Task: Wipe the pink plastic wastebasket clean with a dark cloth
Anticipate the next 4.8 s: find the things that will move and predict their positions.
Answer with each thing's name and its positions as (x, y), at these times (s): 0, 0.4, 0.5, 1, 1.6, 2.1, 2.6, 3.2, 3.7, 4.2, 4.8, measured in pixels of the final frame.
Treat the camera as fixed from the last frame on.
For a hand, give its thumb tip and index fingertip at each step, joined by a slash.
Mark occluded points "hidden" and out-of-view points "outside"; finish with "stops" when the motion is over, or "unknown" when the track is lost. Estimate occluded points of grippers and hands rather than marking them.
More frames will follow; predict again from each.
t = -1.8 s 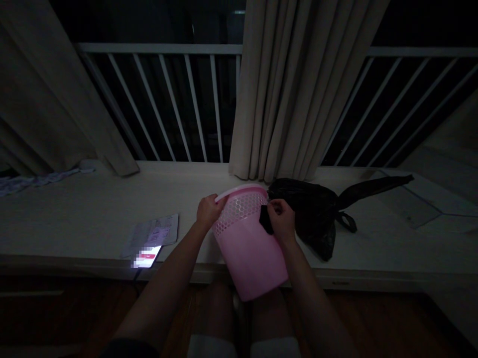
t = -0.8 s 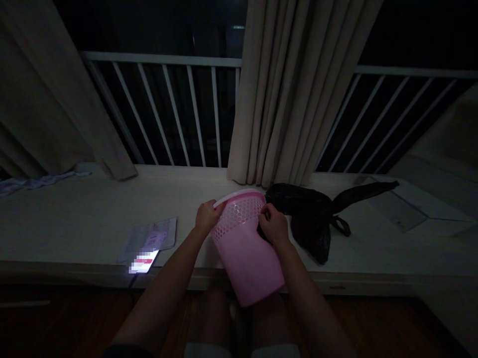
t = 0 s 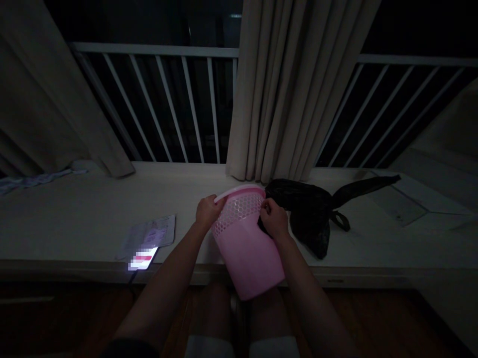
left hand: (224, 196)/(219, 204) (224, 196)/(218, 204) (225, 196)/(219, 204) (226, 197)/(220, 205) (234, 197)/(225, 209) (235, 197)/(225, 209) (230, 197)/(221, 207) stops

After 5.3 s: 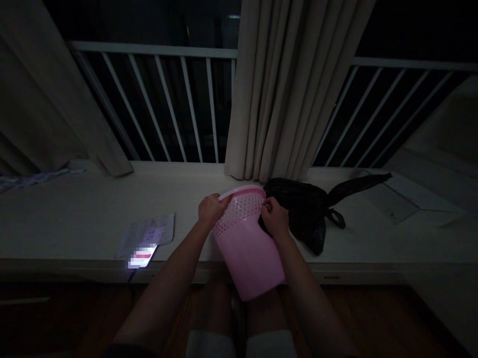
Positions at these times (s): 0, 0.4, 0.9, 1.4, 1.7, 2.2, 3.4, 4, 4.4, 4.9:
dark cloth: (263, 223) (260, 226) (258, 225) (255, 225) (251, 225) (257, 224) (258, 225) (258, 226) (259, 225) (254, 227)
right hand: (264, 208)/(262, 207) (258, 212)/(255, 209) (258, 211)/(255, 209) (254, 213)/(251, 211) (247, 216)/(248, 216) (259, 211)/(261, 214) (257, 213)/(258, 216) (259, 212)/(260, 215) (260, 212)/(261, 215) (253, 217)/(253, 220)

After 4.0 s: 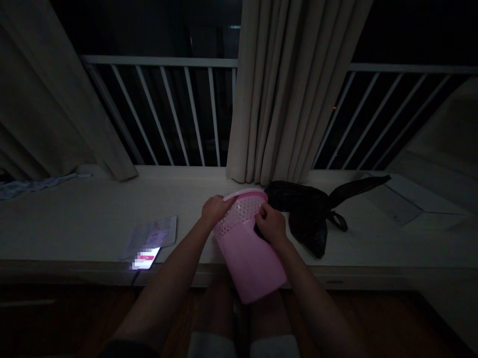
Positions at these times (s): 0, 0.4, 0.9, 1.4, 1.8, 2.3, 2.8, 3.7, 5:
left hand: (235, 196)/(225, 206) (236, 196)/(225, 206) (238, 195)/(226, 205) (238, 196)/(224, 205) (243, 194)/(227, 201) (243, 194)/(228, 202) (250, 196)/(233, 201) stops

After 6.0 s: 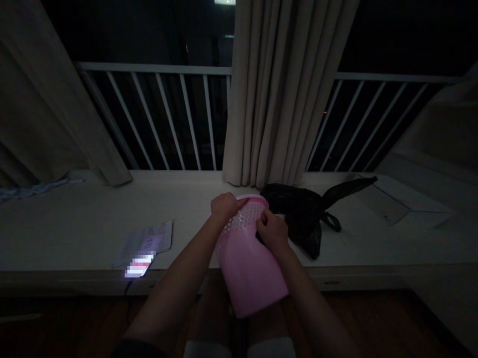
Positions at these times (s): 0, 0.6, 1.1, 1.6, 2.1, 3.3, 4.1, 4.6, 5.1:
dark cloth: (260, 234) (251, 234) (260, 234) (261, 233) (267, 234) (269, 233) (272, 232) stops
left hand: (248, 197)/(230, 202) (247, 197)/(229, 202) (247, 198)/(229, 203) (242, 200)/(231, 200) (238, 201)/(230, 208) (231, 204)/(228, 208) (211, 218)/(216, 210) unknown
right hand: (261, 219)/(261, 223) (250, 225)/(250, 228) (257, 218)/(259, 223) (257, 218)/(261, 222) (262, 216)/(265, 220) (264, 216)/(269, 221) (266, 216)/(271, 221) stops

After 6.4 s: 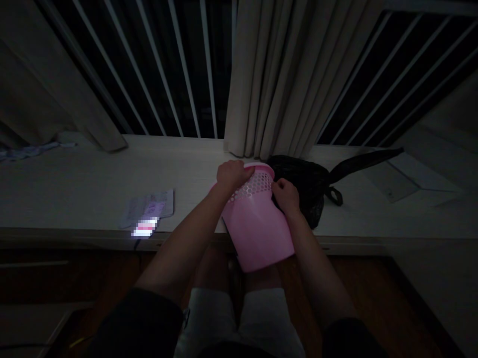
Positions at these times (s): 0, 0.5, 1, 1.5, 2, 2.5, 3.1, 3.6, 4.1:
dark cloth: (276, 201) (272, 203) (270, 202) (273, 202) (271, 203) (270, 201) (265, 200) (273, 201) (262, 199)
right hand: (274, 184)/(273, 191) (269, 185)/(270, 192) (267, 186)/(269, 192) (271, 185)/(272, 192) (271, 186)/(271, 192) (270, 186)/(269, 192) (260, 189)/(262, 195) (273, 185)/(272, 191) (257, 189)/(260, 194)

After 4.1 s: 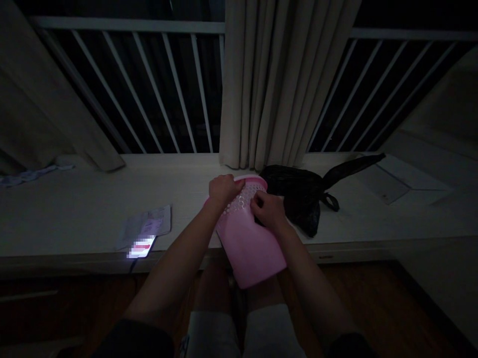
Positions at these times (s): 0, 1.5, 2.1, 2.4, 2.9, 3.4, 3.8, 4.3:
right hand: (252, 200)/(255, 206) (266, 196)/(264, 201) (243, 207)/(244, 209) (255, 197)/(255, 201) (263, 195)/(261, 201) (257, 208)/(249, 201) (251, 210)/(245, 201) (248, 210)/(247, 200)

